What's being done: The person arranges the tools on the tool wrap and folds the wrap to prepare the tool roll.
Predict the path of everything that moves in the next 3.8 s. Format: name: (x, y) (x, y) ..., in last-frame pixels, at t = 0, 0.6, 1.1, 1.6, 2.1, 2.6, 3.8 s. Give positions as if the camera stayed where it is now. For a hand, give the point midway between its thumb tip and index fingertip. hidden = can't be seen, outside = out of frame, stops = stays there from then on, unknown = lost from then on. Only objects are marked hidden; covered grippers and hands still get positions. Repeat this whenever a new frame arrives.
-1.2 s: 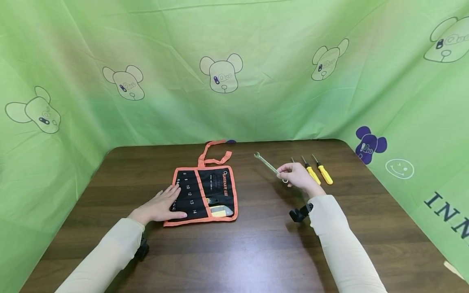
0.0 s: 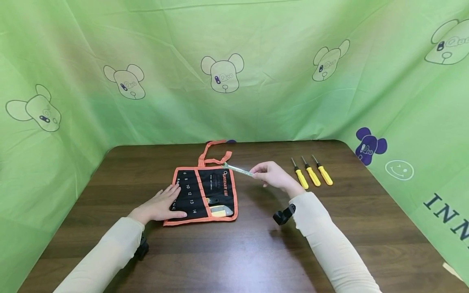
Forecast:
silver combination wrench: (241, 171) (229, 180) (224, 189) (222, 191) (219, 192) (216, 191) (209, 192)
right hand: (264, 175) (254, 183) (249, 189) (247, 190) (243, 190) (242, 190) (229, 191)

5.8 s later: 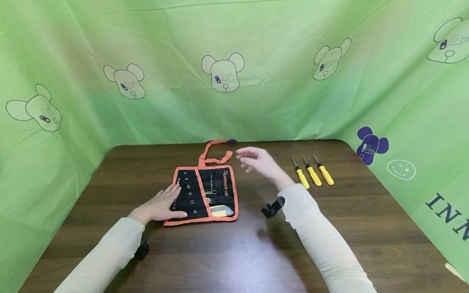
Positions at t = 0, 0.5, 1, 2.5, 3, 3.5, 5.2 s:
yellow-handled screwdriver: (300, 174) (300, 174) (300, 174) (300, 174) (300, 174) (301, 175) (278, 149)
right hand: (251, 156) (273, 148) (293, 148) (317, 170) (313, 175) (312, 177) (297, 158)

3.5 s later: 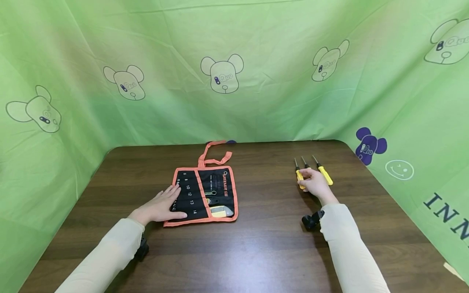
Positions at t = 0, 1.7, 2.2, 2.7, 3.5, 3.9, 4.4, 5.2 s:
yellow-handled screwdriver: (300, 176) (277, 150) (261, 148) (242, 154) (229, 169) (225, 178) (224, 185) (217, 184)
right hand: (311, 177) (297, 159) (282, 157) (264, 161) (252, 175) (249, 181) (248, 185) (239, 183)

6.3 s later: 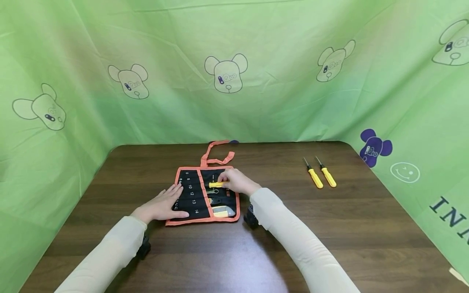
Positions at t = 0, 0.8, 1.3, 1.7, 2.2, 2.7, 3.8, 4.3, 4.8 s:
right hand: (232, 185) (229, 183) (229, 176) (238, 160) (260, 144) (285, 137) (322, 155) (327, 167) (326, 175)

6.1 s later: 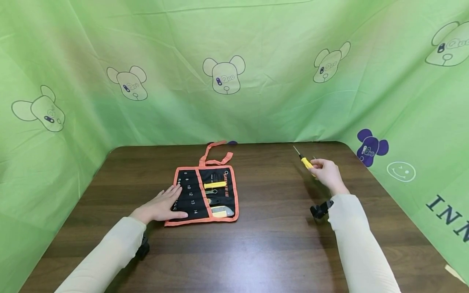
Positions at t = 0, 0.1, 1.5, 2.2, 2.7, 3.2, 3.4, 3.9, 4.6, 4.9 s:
yellow-handled screwdriver: (305, 160) (303, 157) (259, 134) (235, 145) (228, 157) (223, 167) (222, 169) (220, 175) (214, 176) (211, 176)
right hand: (323, 166) (321, 162) (281, 138) (259, 148) (251, 158) (246, 166) (245, 169) (243, 175) (236, 173) (234, 173)

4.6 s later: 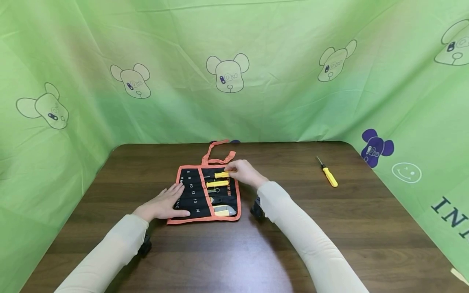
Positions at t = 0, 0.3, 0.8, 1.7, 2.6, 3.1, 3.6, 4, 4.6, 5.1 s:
right hand: (239, 172) (236, 173) (233, 176) (227, 175) (233, 163) (246, 147) (270, 135) (290, 130) (318, 135) (335, 149)

